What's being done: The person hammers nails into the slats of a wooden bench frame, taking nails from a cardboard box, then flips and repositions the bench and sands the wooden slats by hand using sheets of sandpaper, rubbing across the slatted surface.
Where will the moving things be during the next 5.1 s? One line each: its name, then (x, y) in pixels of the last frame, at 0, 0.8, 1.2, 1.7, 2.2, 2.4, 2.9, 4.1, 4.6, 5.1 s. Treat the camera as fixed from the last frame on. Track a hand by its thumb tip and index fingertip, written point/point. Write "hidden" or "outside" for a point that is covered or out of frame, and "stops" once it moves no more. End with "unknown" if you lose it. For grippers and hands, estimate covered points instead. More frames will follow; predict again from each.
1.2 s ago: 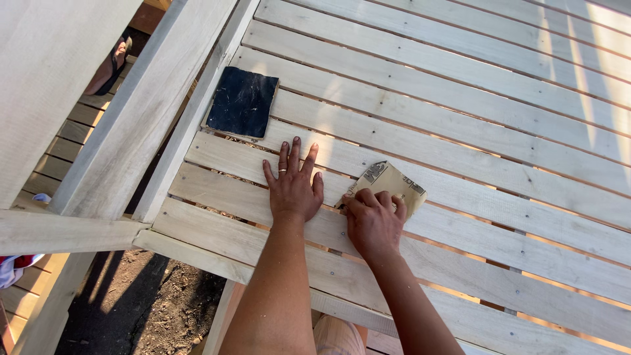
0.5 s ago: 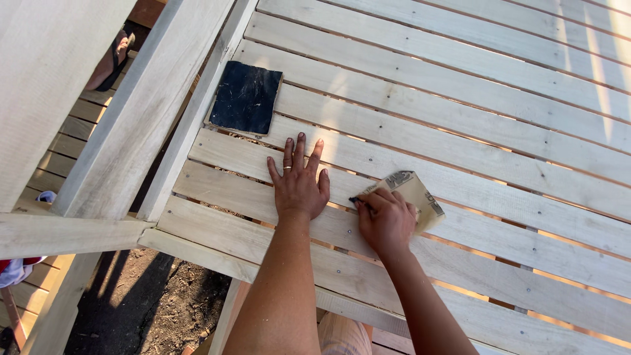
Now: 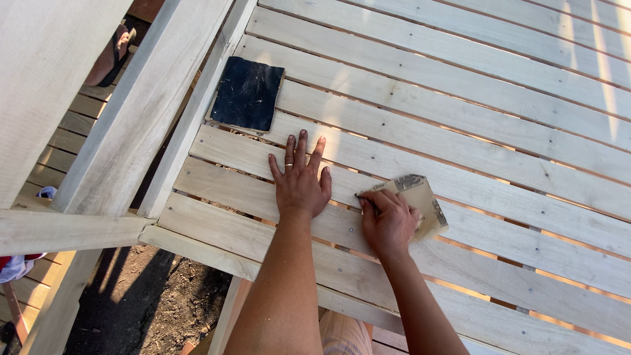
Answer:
tan sandpaper sheet with printed backing: (406, 207) (411, 211) (408, 205) (410, 209) (410, 206) (411, 213) (412, 202) (398, 243) (403, 232) (408, 243)
right hand: (363, 200)/(363, 199) (366, 203)/(364, 202) (366, 200)/(364, 199) (366, 203)/(365, 203) (367, 203)/(365, 203) (367, 204)/(364, 204) (369, 194)/(367, 191) (371, 271)/(352, 243) (355, 252)/(356, 239) (346, 246)/(363, 206)

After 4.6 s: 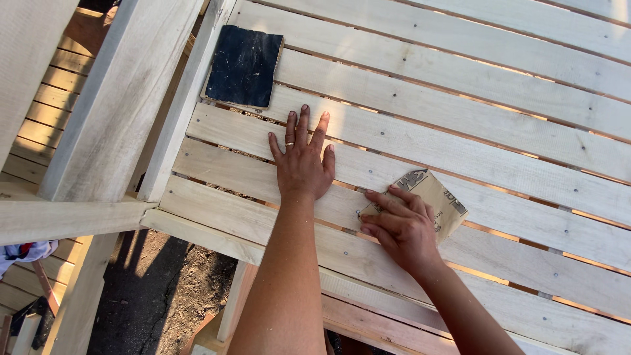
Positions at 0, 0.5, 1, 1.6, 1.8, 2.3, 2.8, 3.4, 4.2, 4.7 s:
tan sandpaper sheet with printed backing: (416, 210) (421, 221) (412, 215) (411, 222) (416, 244) (412, 241) (407, 233) (404, 256) (414, 230) (381, 236)
left hand: (329, 147)/(325, 115) (329, 146)/(324, 112) (330, 147)/(326, 114) (333, 149)/(330, 117) (336, 153)/(333, 120) (340, 157)/(335, 123) (338, 160)/(333, 126) (336, 161)/(333, 128) (337, 161)/(334, 128) (373, 193)/(386, 166)
right hand: (365, 231)/(366, 218) (355, 226)/(372, 183) (348, 218)/(369, 173) (350, 211)/(368, 174) (358, 223)/(379, 185) (363, 208)/(394, 175) (361, 195)/(393, 167) (345, 229)/(371, 195) (361, 197)/(387, 168) (437, 245)/(467, 235)

